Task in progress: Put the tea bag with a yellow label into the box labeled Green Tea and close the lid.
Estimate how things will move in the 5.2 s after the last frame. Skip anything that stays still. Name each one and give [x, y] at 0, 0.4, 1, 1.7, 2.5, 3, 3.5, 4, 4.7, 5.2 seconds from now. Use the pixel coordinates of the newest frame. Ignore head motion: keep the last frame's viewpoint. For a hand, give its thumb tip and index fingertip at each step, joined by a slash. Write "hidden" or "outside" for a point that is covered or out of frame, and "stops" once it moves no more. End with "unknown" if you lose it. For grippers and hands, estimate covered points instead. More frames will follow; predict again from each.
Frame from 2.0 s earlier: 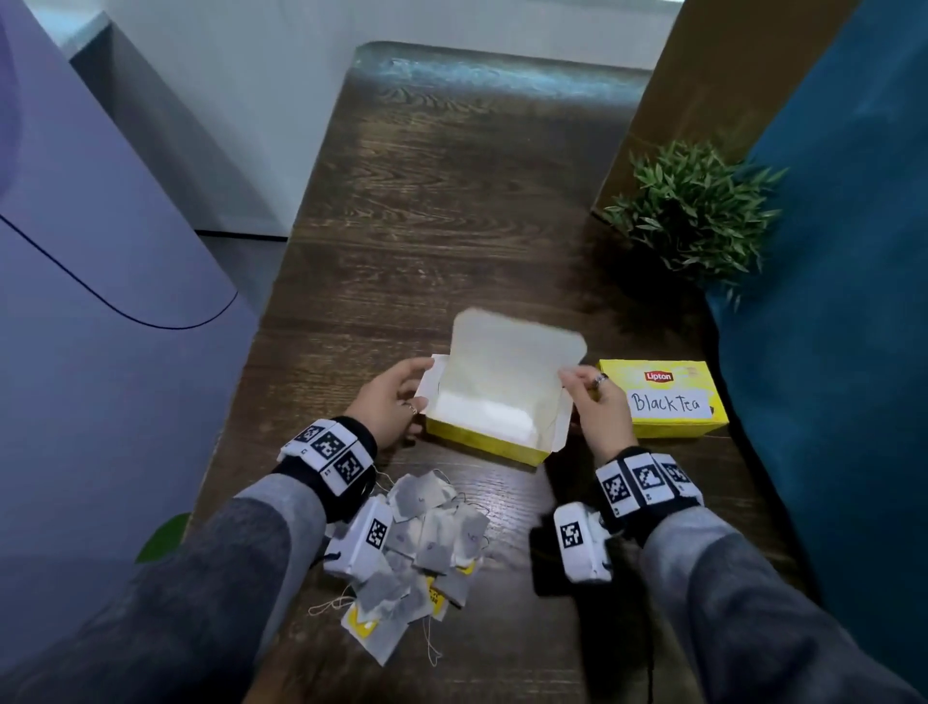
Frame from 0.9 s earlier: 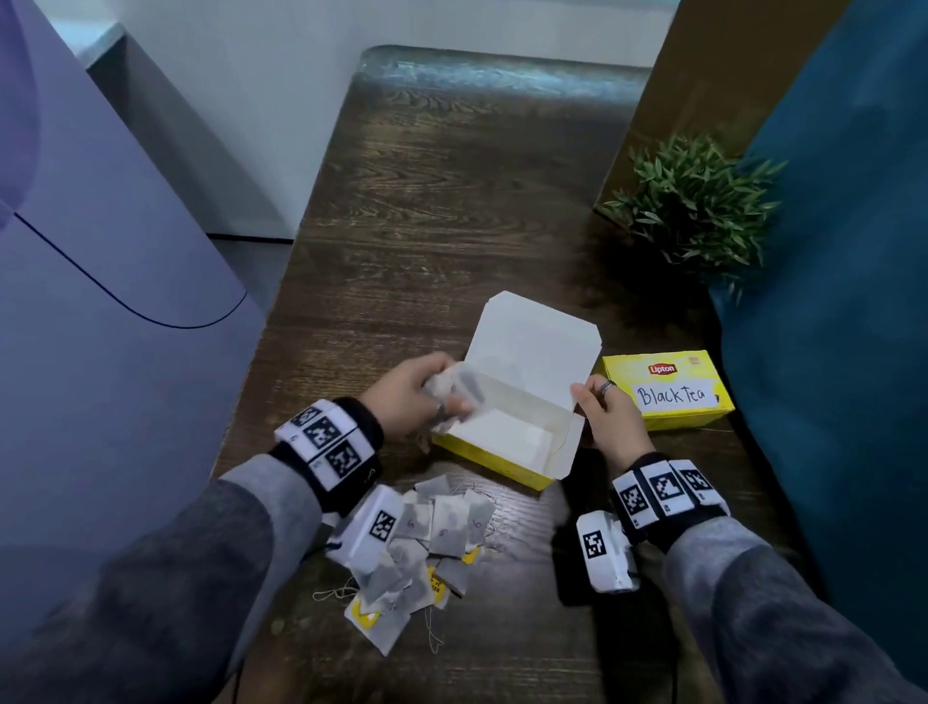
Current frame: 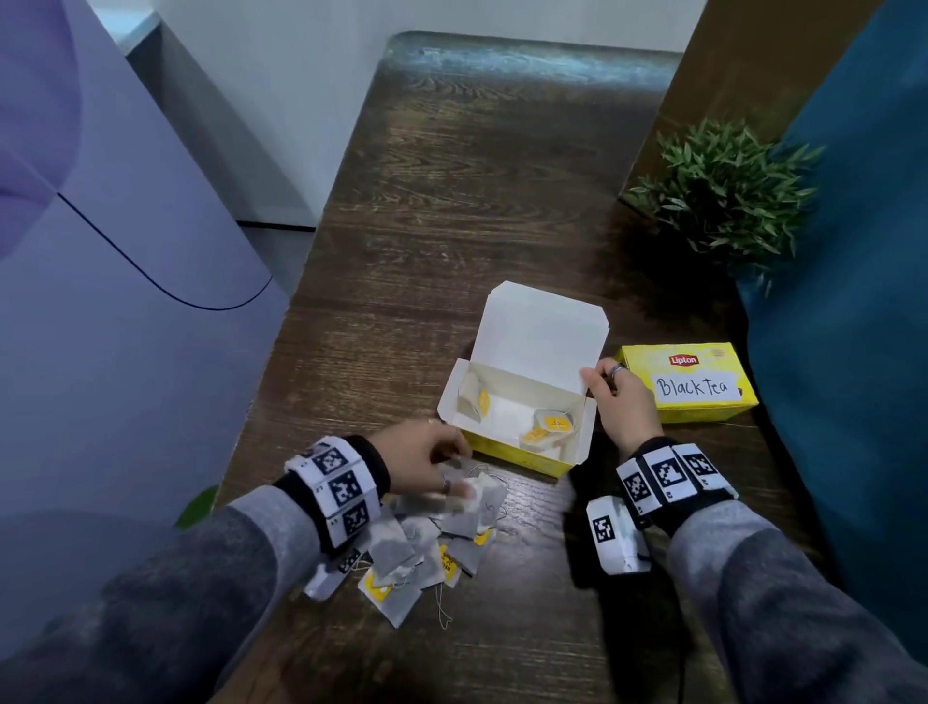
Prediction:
yellow Green Tea box: [522, 398] [523, 399] [533, 400] [533, 397] [531, 399] [532, 402] [540, 411] [540, 414] [534, 415] [532, 416]
bunch of tea bags: [461, 505] [475, 514] [555, 415] [538, 430] [538, 430] [538, 430] [538, 430] hidden hidden hidden
few yellow-label tea bags: hidden hidden [522, 505] [522, 505] [513, 506] [488, 547] [517, 485] [523, 440] stops
large bunch of tea bags: [406, 553] [406, 553] [406, 553] [406, 553] [406, 553] [406, 553] [406, 553] [406, 553] [398, 539] [383, 503]
left hand: [472, 492]/[468, 462] [468, 514]/[472, 487] [550, 401]/[530, 384] [480, 398]/[475, 373] [525, 496]/[530, 472] [501, 522]/[506, 524] [533, 480]/[517, 466] [430, 378]/[441, 365] [403, 562]/[424, 464] [402, 484]/[418, 428]
right hand: [587, 368]/[589, 391] [587, 374]/[590, 397] [590, 379]/[598, 402] [586, 374]/[594, 395] [596, 373]/[598, 393] [599, 380]/[596, 398] [605, 394]/[604, 409] [604, 392]/[605, 410] [595, 394]/[594, 409] [595, 393]/[595, 414]

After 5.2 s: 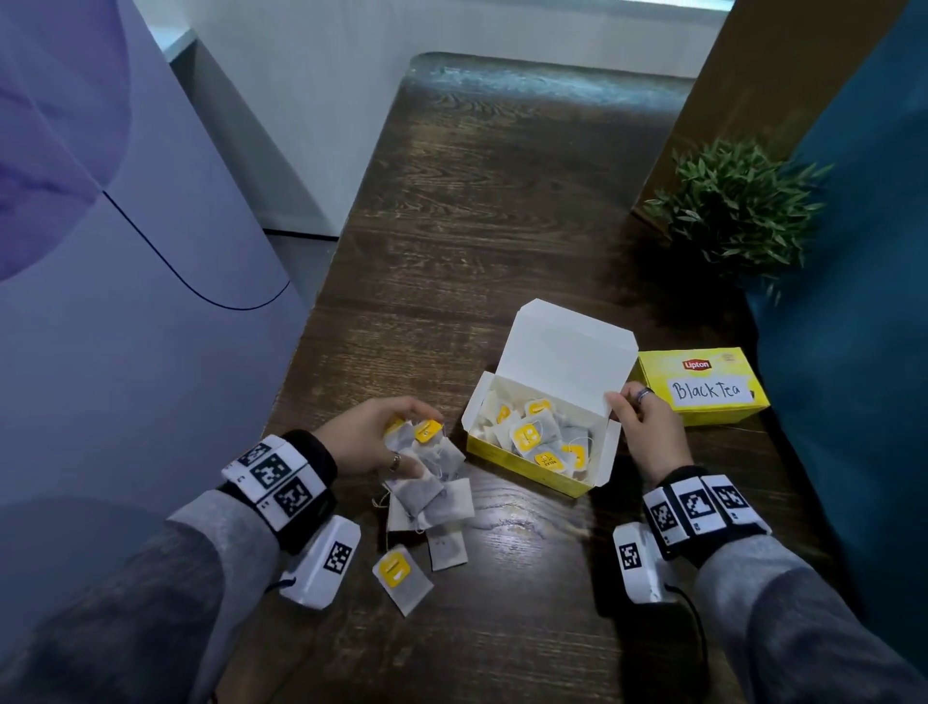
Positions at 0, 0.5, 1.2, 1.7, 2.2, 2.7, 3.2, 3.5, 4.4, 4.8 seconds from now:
large bunch of tea bags: [426, 473] [568, 429] [566, 431] [565, 439] stops
left hand: [428, 471]/[443, 420] [545, 413]/[554, 383] [556, 406]/[553, 387] [523, 391]/[524, 380] [515, 399]/[538, 405] [530, 393]/[551, 388] [559, 419]/[559, 420] [599, 433]/[591, 428] [410, 552]/[432, 515] [406, 578]/[405, 558]

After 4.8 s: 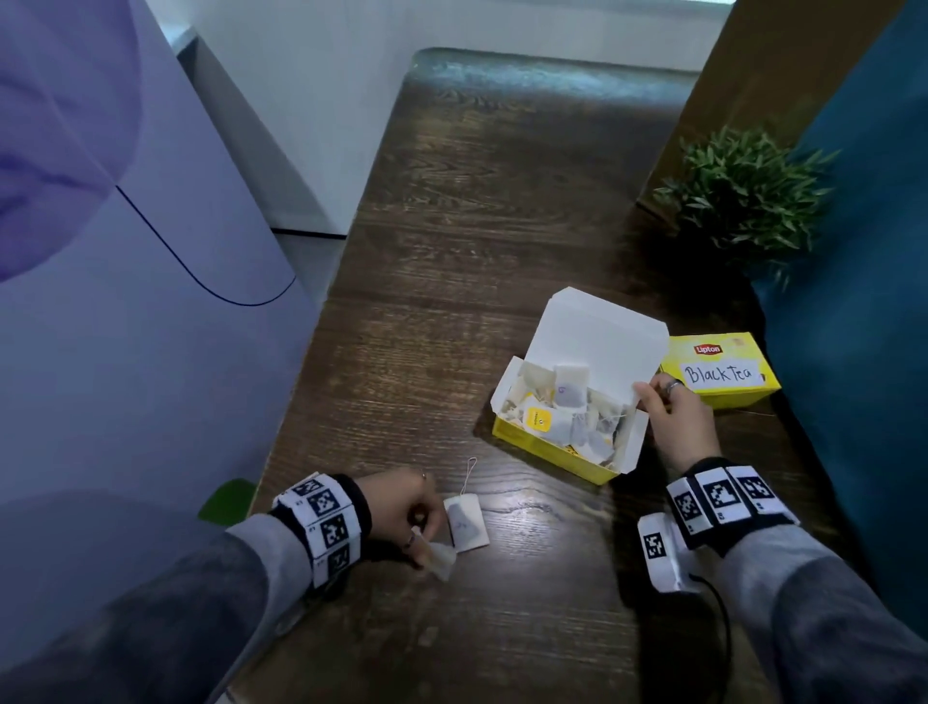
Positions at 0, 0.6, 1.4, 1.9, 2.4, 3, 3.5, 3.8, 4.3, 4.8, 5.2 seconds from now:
yellow Green Tea box: [577, 404] [574, 406] [583, 396] [583, 395] [573, 396] [574, 394] [549, 408] [541, 411] [542, 414] [536, 417] [534, 420]
tea bag with yellow label: [435, 556] [516, 471] hidden hidden hidden hidden hidden hidden hidden hidden hidden
white tea bag: [465, 523] [503, 473] hidden hidden hidden hidden hidden hidden hidden hidden hidden
left hand: [430, 559]/[428, 540] [512, 486]/[509, 457] [555, 376]/[545, 362] [580, 374]/[585, 371] [575, 418]/[575, 400] [524, 377]/[527, 375] [498, 411]/[520, 338] [521, 455]/[519, 365] [517, 452]/[513, 369] [511, 454]/[516, 379] [501, 466]/[513, 380]
right hand: [640, 384]/[640, 403] [636, 389]/[637, 406] [640, 375]/[648, 392] [639, 377]/[648, 396] [638, 380]/[644, 398] [630, 392]/[641, 379] [581, 419]/[585, 375] [581, 428]/[573, 389] [566, 436]/[574, 384] [561, 445]/[566, 383] [553, 462]/[561, 396]

